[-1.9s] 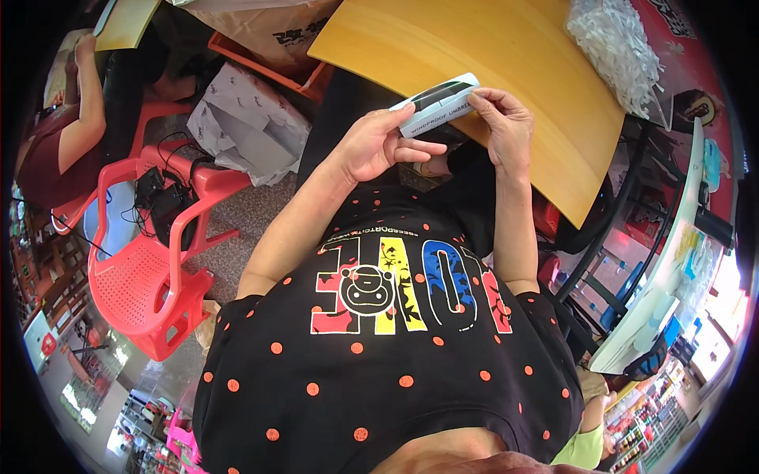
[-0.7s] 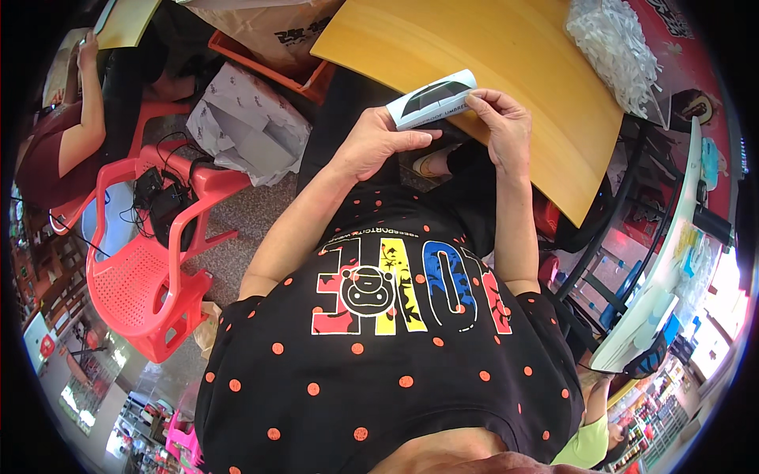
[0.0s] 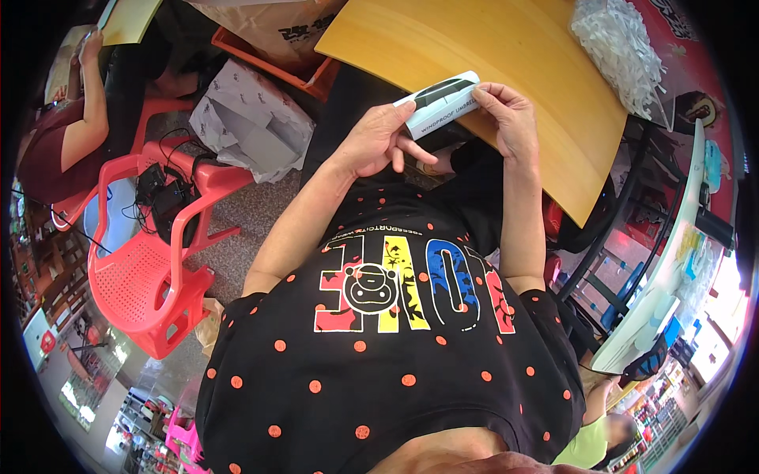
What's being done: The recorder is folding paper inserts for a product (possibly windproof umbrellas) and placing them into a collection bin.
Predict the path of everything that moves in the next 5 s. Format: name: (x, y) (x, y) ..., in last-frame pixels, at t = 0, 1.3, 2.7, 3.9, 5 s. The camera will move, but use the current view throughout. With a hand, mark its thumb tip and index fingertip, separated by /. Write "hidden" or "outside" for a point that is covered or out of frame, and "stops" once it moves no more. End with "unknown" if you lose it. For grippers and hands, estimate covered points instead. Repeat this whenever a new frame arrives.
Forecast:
rolled paper umbrella insert: (438, 104) (437, 92) (437, 91) (436, 89) (434, 102)
left hand: (408, 98)/(433, 110) (403, 110)/(431, 99) (431, 124)/(436, 98) (420, 110)/(433, 99) (407, 100)/(422, 100)
right hand: (477, 91)/(475, 87) (478, 87)/(477, 84) (476, 87)/(475, 85) (474, 88)/(475, 86) (494, 88)/(488, 86)

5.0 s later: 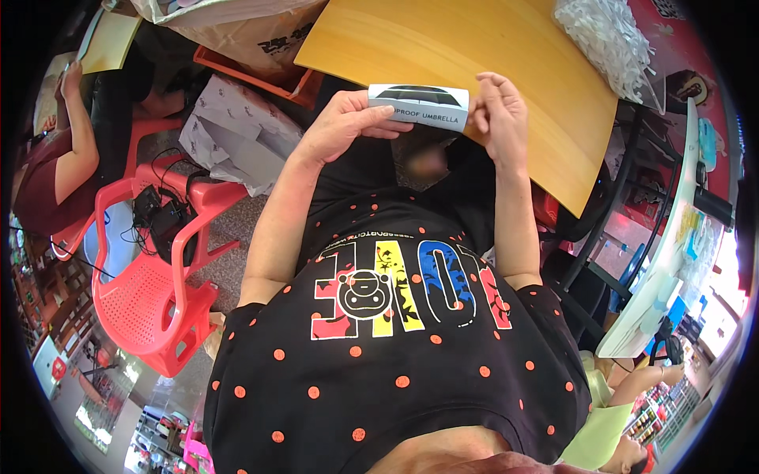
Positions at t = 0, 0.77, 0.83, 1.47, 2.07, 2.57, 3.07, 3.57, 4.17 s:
rolled paper umbrella insert: (419, 107) (425, 136) (425, 140) (421, 136) (405, 120) outside outside outside hidden
large brown paper sack of inserts: (251, 33) (251, 33) (251, 33) (251, 33) (251, 33) (251, 33) (251, 33) (251, 33) outside
left hand: (391, 107)/(406, 105) (411, 139)/(415, 126) (413, 141)/(417, 128) (394, 135)/(407, 132) (358, 124)/(362, 129) outside outside outside outside
right hand: (479, 87)/(473, 84) (474, 140)/(463, 135) (480, 147)/(468, 136) (464, 137)/(449, 142) (442, 135)/(449, 147) (476, 123)/(466, 117) (458, 118)/(449, 116) outside outside

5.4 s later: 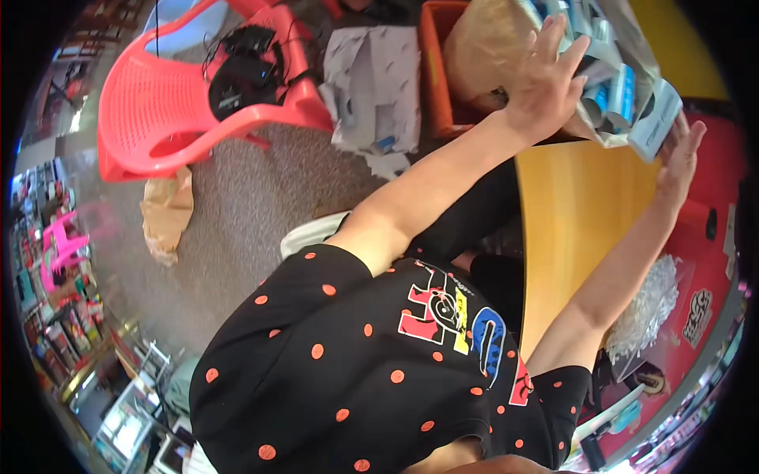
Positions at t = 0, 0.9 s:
left hand: (578, 79)/(581, 46) (366, 113)/(356, 121)
right hand: (704, 135)/(681, 116) (581, 240)/(580, 232)

